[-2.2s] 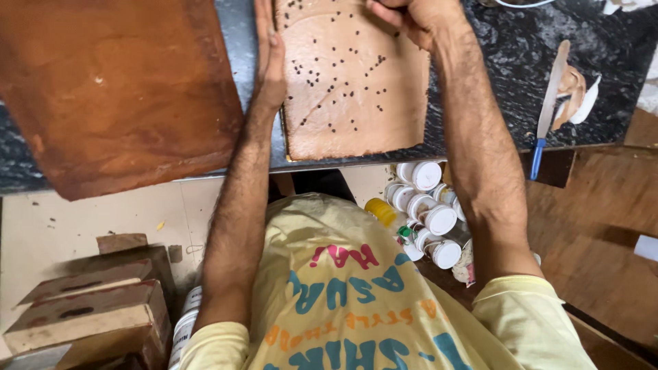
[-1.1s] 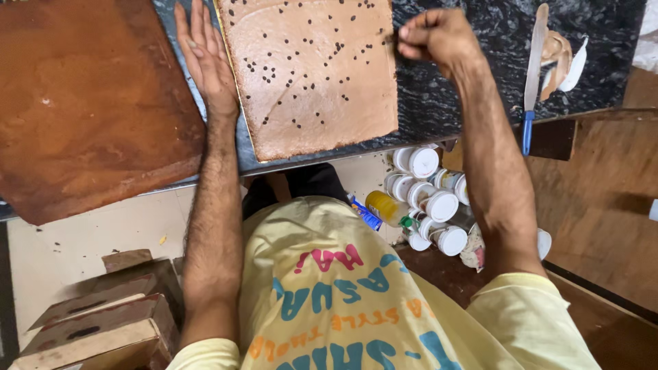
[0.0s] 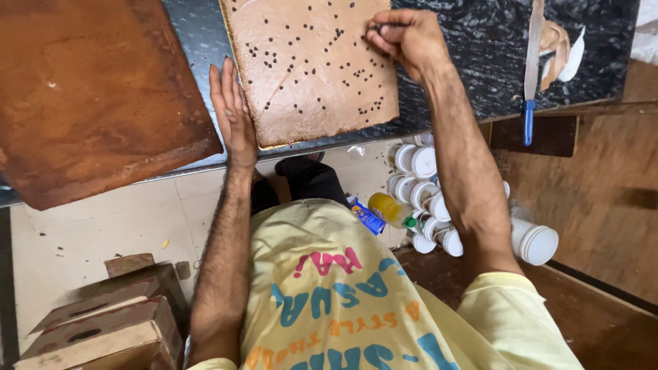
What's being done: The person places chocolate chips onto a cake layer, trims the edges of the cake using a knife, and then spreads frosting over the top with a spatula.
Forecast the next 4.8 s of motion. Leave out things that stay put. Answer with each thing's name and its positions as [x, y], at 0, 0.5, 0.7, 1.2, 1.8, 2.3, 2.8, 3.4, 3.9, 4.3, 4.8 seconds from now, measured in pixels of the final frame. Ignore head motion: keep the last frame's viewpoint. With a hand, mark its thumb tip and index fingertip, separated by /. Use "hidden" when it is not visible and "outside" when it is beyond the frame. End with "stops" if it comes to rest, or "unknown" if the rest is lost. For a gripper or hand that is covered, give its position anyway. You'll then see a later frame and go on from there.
chocolate chips: [376, 29] [318, 9] [283, 5] [266, 45] [287, 116] [313, 95] [312, 104] [312, 104] [312, 104] [312, 104] [351, 109]
left hand: [228, 111]/[210, 66] [227, 115]/[203, 66] [228, 113]/[203, 66] [226, 118]/[203, 71] [228, 124]/[201, 78] [227, 117]/[203, 78] [221, 116]/[203, 83] [191, 143]/[160, 117] [182, 148]/[176, 114] [186, 140]/[170, 109] [185, 123]/[165, 91]
right hand: [387, 31]/[378, 21] [322, 5]/outside outside/[278, 0] [268, 42]/[266, 43] [291, 122]/[278, 121] [330, 97]/[314, 89] [436, 69]/[434, 67] [427, 115]/[426, 99] [429, 87]/[430, 72] [446, 115]/[437, 108] [352, 111]/[346, 105]

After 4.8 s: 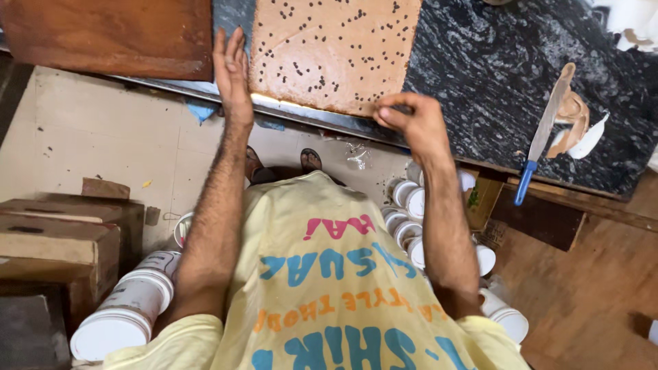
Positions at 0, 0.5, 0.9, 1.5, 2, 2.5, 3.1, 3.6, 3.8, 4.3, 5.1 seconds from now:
chocolate chips: [382, 111] [333, 55] outside [377, 35] [414, 98] [355, 51] [291, 79] [295, 3] [344, 47] stops
left hand: [228, 63]/[219, 29] [227, 57]/[218, 23] [227, 61]/[217, 26] [234, 64]/[222, 27] [233, 61]/[225, 27] [231, 62]/[223, 27] [242, 66]/[227, 26] [251, 73]/[233, 29] [249, 70]/[232, 24] [264, 74]/[245, 30] [243, 90]/[203, 59]
right hand: [383, 112]/[380, 105] [336, 51]/[333, 50] outside [377, 29]/[374, 24] [417, 91]/[416, 89] [356, 47]/[355, 46] [292, 82]/[283, 75] [303, 14]/outside outside [472, 52]/[467, 30] [461, 187]/[459, 180]

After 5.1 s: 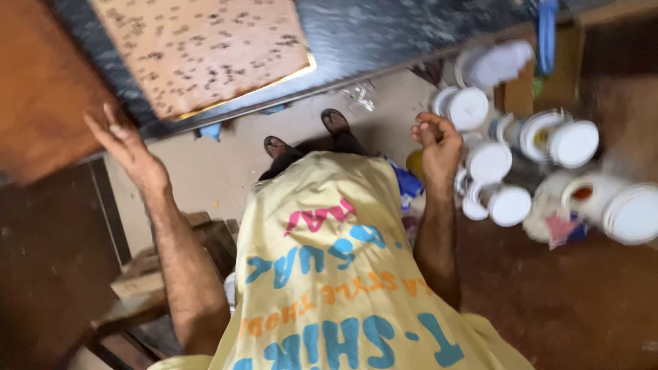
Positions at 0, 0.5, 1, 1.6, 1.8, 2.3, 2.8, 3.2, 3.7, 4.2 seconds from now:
brown sponge cake sheet: [43, 92] [43, 92] [47, 82] [52, 84] [46, 81] [162, 28] [136, 2] [133, 25] [138, 8] [168, 51]
left hand: [118, 132]/[87, 119] [13, 148]/outside outside outside outside [99, 92]/[103, 67] [87, 55]/[68, 40] [95, 11]/outside [109, 68]/[65, 44] [158, 71]/[96, 36]
right hand: [426, 125]/[421, 118] [310, 83]/[303, 76] [82, 106]/[102, 57] [81, 75]/[101, 46] [68, 74]/[89, 33] [195, 16]/outside outside [110, 52]/outside [107, 60]/outside outside

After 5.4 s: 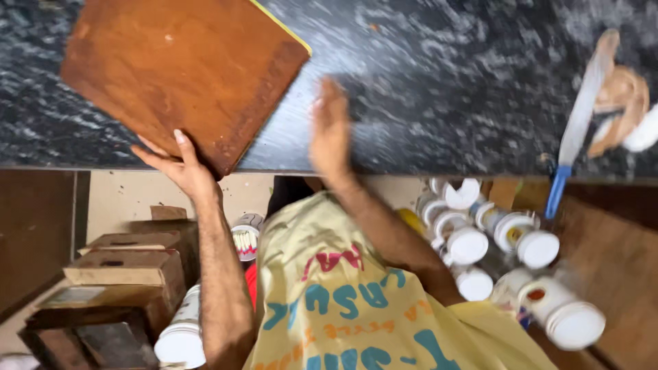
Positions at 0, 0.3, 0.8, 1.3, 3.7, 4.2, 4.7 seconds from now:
brown sponge cake sheet: [185, 67] [187, 55] [189, 56] [202, 54] [177, 123] [157, 95] [156, 54]
left hand: [182, 133]/[137, 143] [177, 126]/[134, 125] [263, 6]/outside [265, 6]/outside unknown
right hand: [318, 101]/[324, 78] [285, 26]/[302, 20] [316, 98]/[313, 95] [306, 30]/outside [163, 105]/[172, 70] [173, 97]/[168, 51] outside

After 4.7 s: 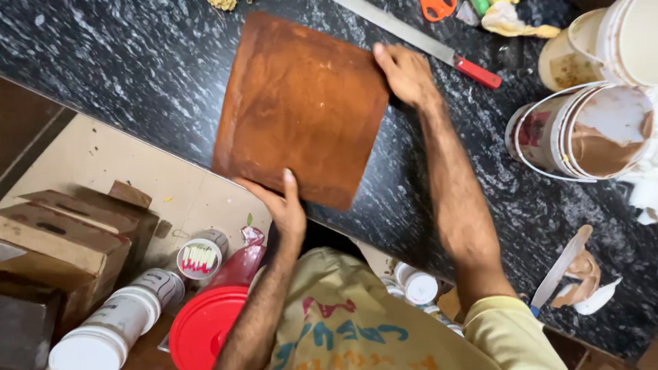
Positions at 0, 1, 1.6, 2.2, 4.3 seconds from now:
brown sponge cake sheet: [303, 111] [293, 114] [306, 138] [313, 106] [317, 161]
long knife with red handle: [422, 41] [422, 41] [422, 41] [471, 48] [450, 167]
left hand: [288, 174]/[237, 177] [242, 138]/[197, 104] [302, 113]/[282, 74] [378, 100]/[363, 60] unknown
right hand: [381, 50]/[381, 62] [349, 107]/[378, 64] [318, 134]/[351, 86] [464, 67]/[474, 46] [423, 197]/[426, 196]

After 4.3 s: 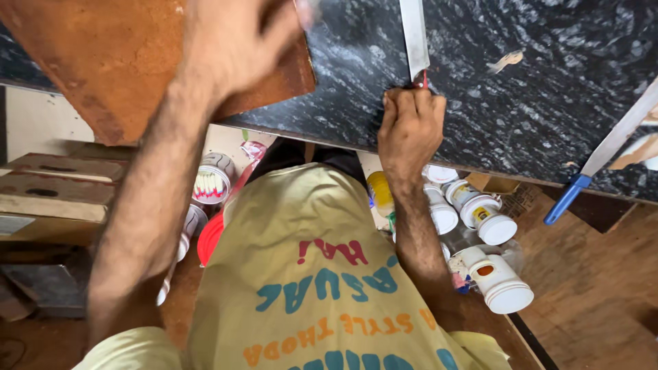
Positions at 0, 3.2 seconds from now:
long knife with red handle: [415, 41] [319, 93]
right hand: [389, 96]/[391, 95] [324, 149]/[339, 147]

